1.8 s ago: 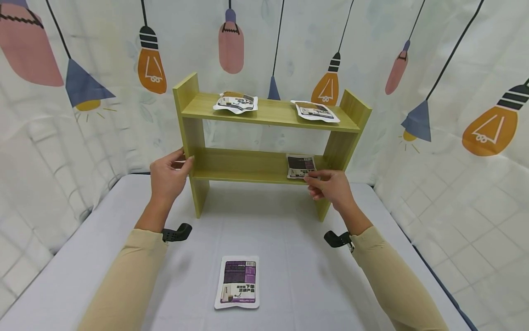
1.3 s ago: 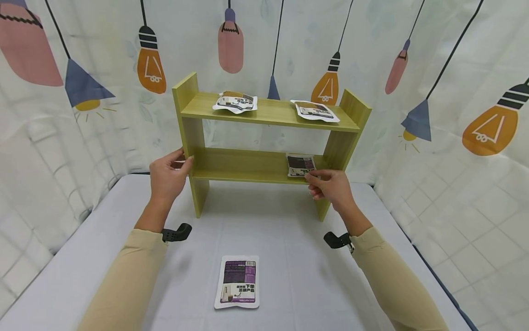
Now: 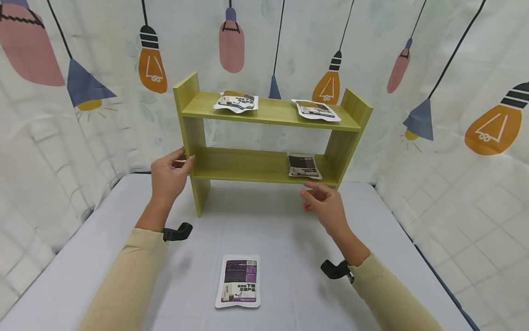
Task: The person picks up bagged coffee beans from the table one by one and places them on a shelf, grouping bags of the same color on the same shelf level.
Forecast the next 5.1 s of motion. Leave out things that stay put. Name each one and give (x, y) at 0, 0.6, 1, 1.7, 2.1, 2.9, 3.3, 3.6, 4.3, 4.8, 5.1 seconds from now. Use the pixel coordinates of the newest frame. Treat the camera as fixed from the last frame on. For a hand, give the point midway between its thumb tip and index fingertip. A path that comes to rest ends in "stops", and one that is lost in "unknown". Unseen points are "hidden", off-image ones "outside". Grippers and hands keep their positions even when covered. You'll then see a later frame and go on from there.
right hand: (294, 189) (279, 214) (273, 228) (261, 251) (254, 266) (242, 276) (238, 281) (235, 281) (233, 282) (232, 280) (229, 280)

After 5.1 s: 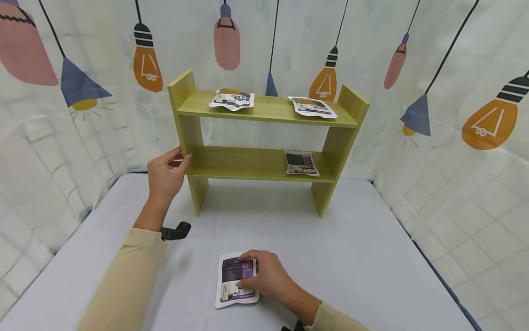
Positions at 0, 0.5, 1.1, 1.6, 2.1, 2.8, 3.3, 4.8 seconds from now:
purple and white coffee bag: (237, 279) (237, 278) (235, 276) (234, 264) (233, 253) (233, 240) (233, 232) (231, 211)
right hand: (227, 278) (226, 278) (224, 275) (225, 263) (226, 251) (227, 239) (227, 231) (226, 210)

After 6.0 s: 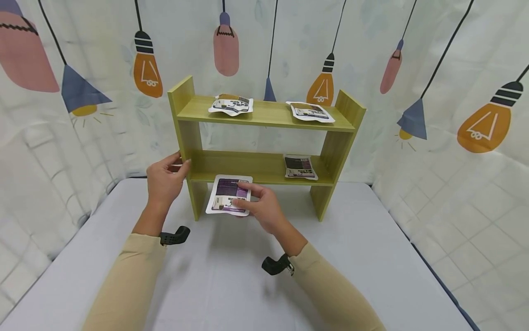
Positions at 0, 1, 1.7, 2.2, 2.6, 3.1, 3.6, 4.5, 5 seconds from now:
purple and white coffee bag: (230, 195) (229, 188) (229, 184) (229, 180) (228, 179) (228, 176) (228, 173) (227, 169) (227, 168)
right hand: (225, 194) (223, 193) (223, 190) (223, 187) (221, 186) (221, 183) (221, 181) (220, 176) (220, 175)

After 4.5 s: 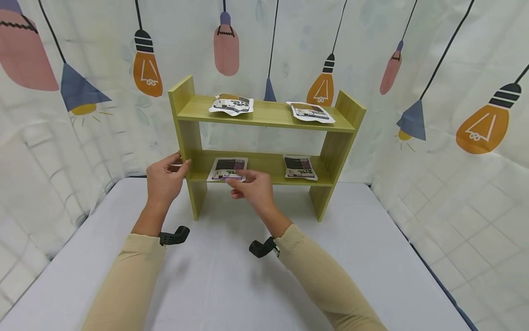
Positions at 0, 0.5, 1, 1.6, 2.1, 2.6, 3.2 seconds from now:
left hand: (178, 154) (177, 154) (178, 154) (178, 154) (178, 154) (177, 156) (177, 165)
right hand: (220, 176) (220, 174) (218, 175) (217, 176) (217, 176) (226, 177) (251, 189)

